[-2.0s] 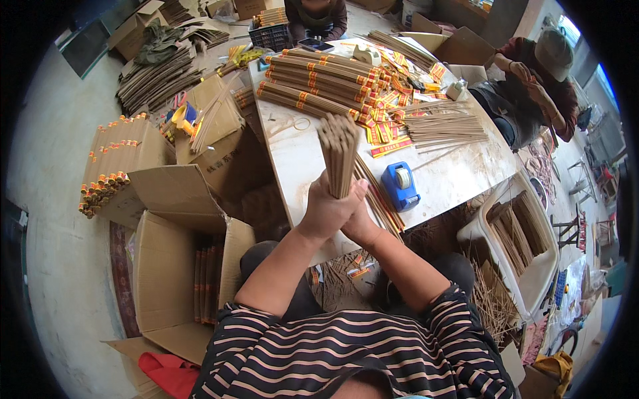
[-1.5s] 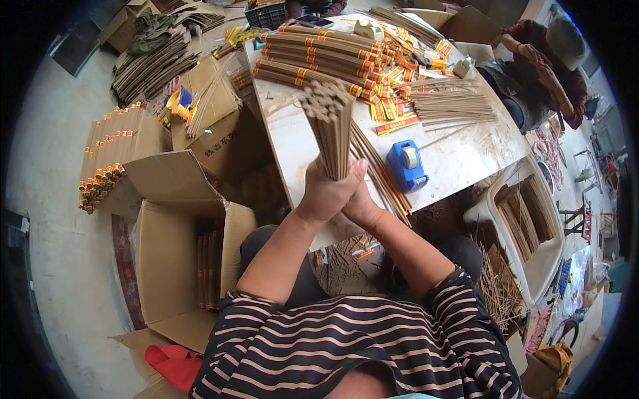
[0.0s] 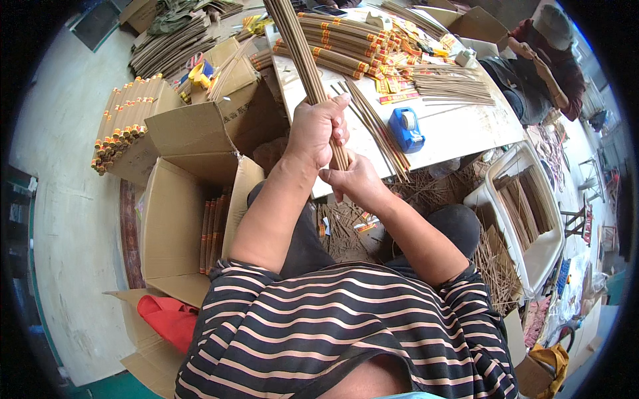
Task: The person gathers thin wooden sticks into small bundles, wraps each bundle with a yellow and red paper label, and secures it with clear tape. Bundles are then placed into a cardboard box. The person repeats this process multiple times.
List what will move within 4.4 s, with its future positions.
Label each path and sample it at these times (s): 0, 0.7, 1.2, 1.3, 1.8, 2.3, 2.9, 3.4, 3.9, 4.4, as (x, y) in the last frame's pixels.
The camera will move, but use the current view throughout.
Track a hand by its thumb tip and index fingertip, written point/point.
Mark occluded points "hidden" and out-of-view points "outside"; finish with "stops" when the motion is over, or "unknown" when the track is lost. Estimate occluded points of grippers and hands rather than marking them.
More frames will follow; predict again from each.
bundle of thin wooden sticks: (313, 90) (372, 171) (374, 178) (374, 180) (379, 177) (387, 177) (394, 179) (392, 183) (396, 171) (392, 175)
left hand: (345, 97)/(332, 107) (379, 203)/(369, 204) (378, 207)/(366, 208) (379, 207)/(366, 208) (375, 178)/(375, 199) (378, 176)/(383, 178) (348, 285)/(395, 223) unknown
right hand: (323, 177)/(327, 174) (376, 116)/(382, 134) (381, 122)/(392, 141) (382, 123)/(393, 143) (394, 121)/(401, 140) (405, 118)/(412, 138) (397, 120)/(406, 132) (391, 124)/(406, 140) (396, 111)/(411, 134) (379, 140)/(388, 150)

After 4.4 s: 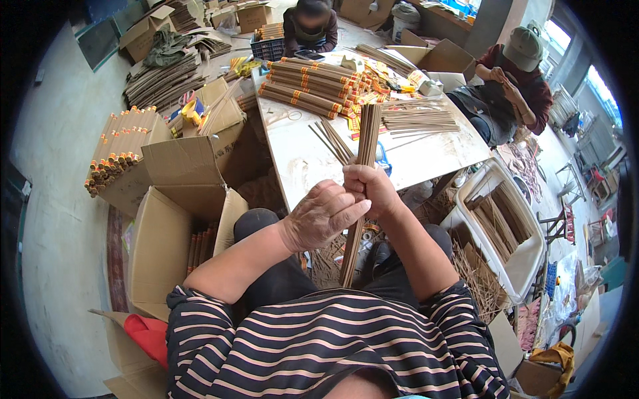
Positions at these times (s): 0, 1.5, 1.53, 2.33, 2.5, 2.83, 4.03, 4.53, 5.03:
bundle of thin wooden sticks: (360, 195) (361, 196) (361, 196) (360, 205) (357, 206) (354, 212) (350, 217) stops
left hand: (348, 219)/(370, 204) (361, 212)/(359, 197) (362, 212)/(362, 205) (359, 232)/(358, 232) (359, 235)/(358, 235) (354, 232)/(352, 231) (341, 228)/(344, 242) (341, 230)/(346, 248) (342, 231)/(345, 249)
right hand: (347, 166)/(355, 174) (358, 160)/(367, 171) (359, 160)/(368, 171) (361, 169)/(370, 180) (357, 172)/(365, 183) (359, 173)/(365, 184) (355, 178)/(356, 184) (353, 182)/(353, 186) (350, 186)/(358, 196)

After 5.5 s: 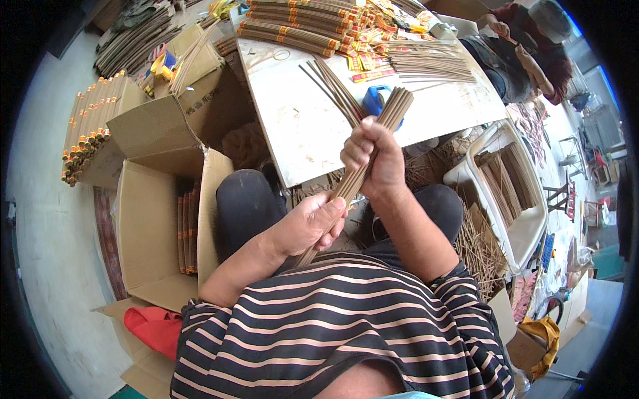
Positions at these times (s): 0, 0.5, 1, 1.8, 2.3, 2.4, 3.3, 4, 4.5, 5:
bundle of thin wooden sticks: (354, 180) (337, 156) (302, 100) (302, 94) (302, 94) (302, 93) (304, 89) (318, 86) (309, 86) (310, 130)
yellow and red paper label: (373, 76) (373, 76) (370, 76) (365, 70) (383, 82) (380, 88) stops
yellow and red paper label: hidden hidden hidden hidden hidden hidden (387, 74) (382, 80) (390, 81) (324, 138)
left hand: (340, 198)/(345, 216) (324, 176)/(331, 194) (293, 108)/(306, 123) (293, 103)/(305, 118) (293, 102)/(306, 117) (293, 101)/(306, 117) (296, 96)/(308, 112) (311, 93)/(320, 113) (304, 94)/(309, 115) (308, 139)/(315, 158)
right hand: (367, 121)/(370, 132) (418, 44)/(415, 45) (373, 84)/(370, 77) (371, 80)/(375, 74) (379, 81)/(385, 83) (375, 74)/(380, 75) (397, 78)/(401, 76) (386, 86)/(395, 87) (387, 69)/(389, 68) (327, 137)/(330, 144)

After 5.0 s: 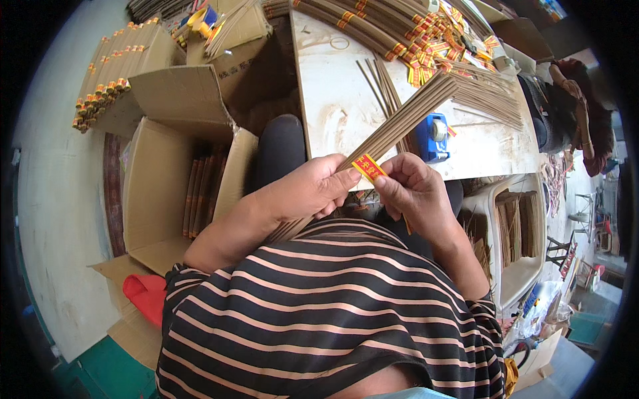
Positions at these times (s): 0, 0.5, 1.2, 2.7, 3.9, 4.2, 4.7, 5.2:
bundle of thin wooden sticks: (361, 158) (346, 135) (361, 170) (389, 182) (399, 187) (401, 188) (413, 200) (403, 184)
yellow and red paper label: (375, 174) (382, 160) (373, 185) (375, 202) (379, 202) (381, 207) (388, 217) (378, 201)
left hand: (359, 170)/(358, 185) (355, 131)/(353, 154) (359, 178)/(358, 193) (362, 189)/(364, 223) (373, 205)/(373, 232) (373, 205)/(374, 235) (382, 192)/(386, 239) (372, 193)/(372, 225)
right hand: (380, 176)/(378, 179) (379, 157)/(375, 158) (364, 174)/(370, 186) (375, 208)/(375, 206) (381, 213)/(373, 204) (383, 222)/(371, 208) (396, 238)/(367, 181) (382, 204)/(381, 179)

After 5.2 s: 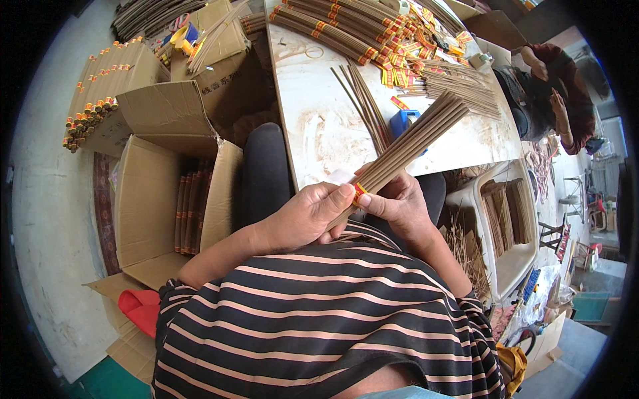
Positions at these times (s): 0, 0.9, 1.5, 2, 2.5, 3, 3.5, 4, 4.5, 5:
bundle of thin wooden sticks: (379, 175) (384, 179) (381, 176) (379, 176) (378, 174) (387, 179) (379, 177) (373, 174) (372, 173) (363, 167)
left hand: (350, 185)/(354, 218) (356, 198)/(353, 222) (352, 191)/(353, 218) (352, 199)/(356, 207) (351, 190)/(361, 209) (354, 199)/(364, 220) (353, 192)/(364, 198) (347, 189)/(357, 209) (347, 189)/(357, 209) (345, 190)/(350, 197)
right hand: (361, 195)/(359, 173) (396, 134)/(396, 149) (360, 184)/(360, 182) (355, 187)/(361, 184) (357, 183)/(361, 177) (360, 198)/(361, 185) (355, 207)/(371, 185) (359, 201)/(366, 205) (359, 201)/(368, 207) (354, 190)/(360, 198)

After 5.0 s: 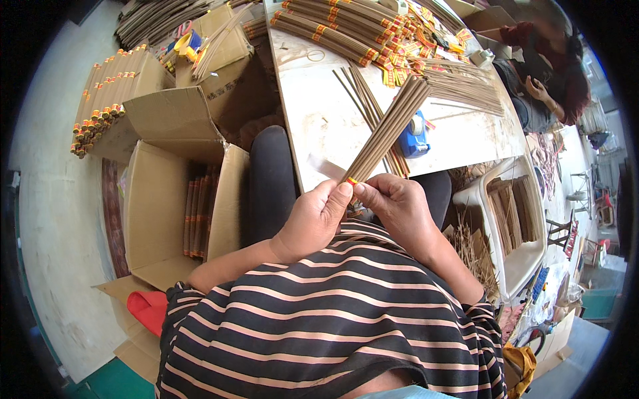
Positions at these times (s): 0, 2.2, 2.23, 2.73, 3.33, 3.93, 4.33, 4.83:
bundle of thin wooden sticks: (364, 166) (389, 183) (389, 182) (381, 168) (387, 165) (380, 158) (376, 156) (373, 160)
yellow and red paper label: (351, 187) (366, 204) (366, 202) (355, 183) (358, 188) (362, 179) (358, 172) (353, 179)
left hand: (348, 188)/(353, 196) (359, 201)/(371, 220) (358, 200)/(370, 219) (358, 191)/(363, 180) (362, 196)/(361, 158) (350, 182)/(360, 151) (348, 182)/(354, 146) (355, 197)/(353, 154)
right hand: (357, 188)/(363, 196) (374, 210)/(357, 190) (372, 206)/(358, 188) (364, 180)/(362, 181) (366, 174)/(364, 177) (365, 161)/(363, 171) (359, 171)/(362, 164) (359, 183)/(361, 167)

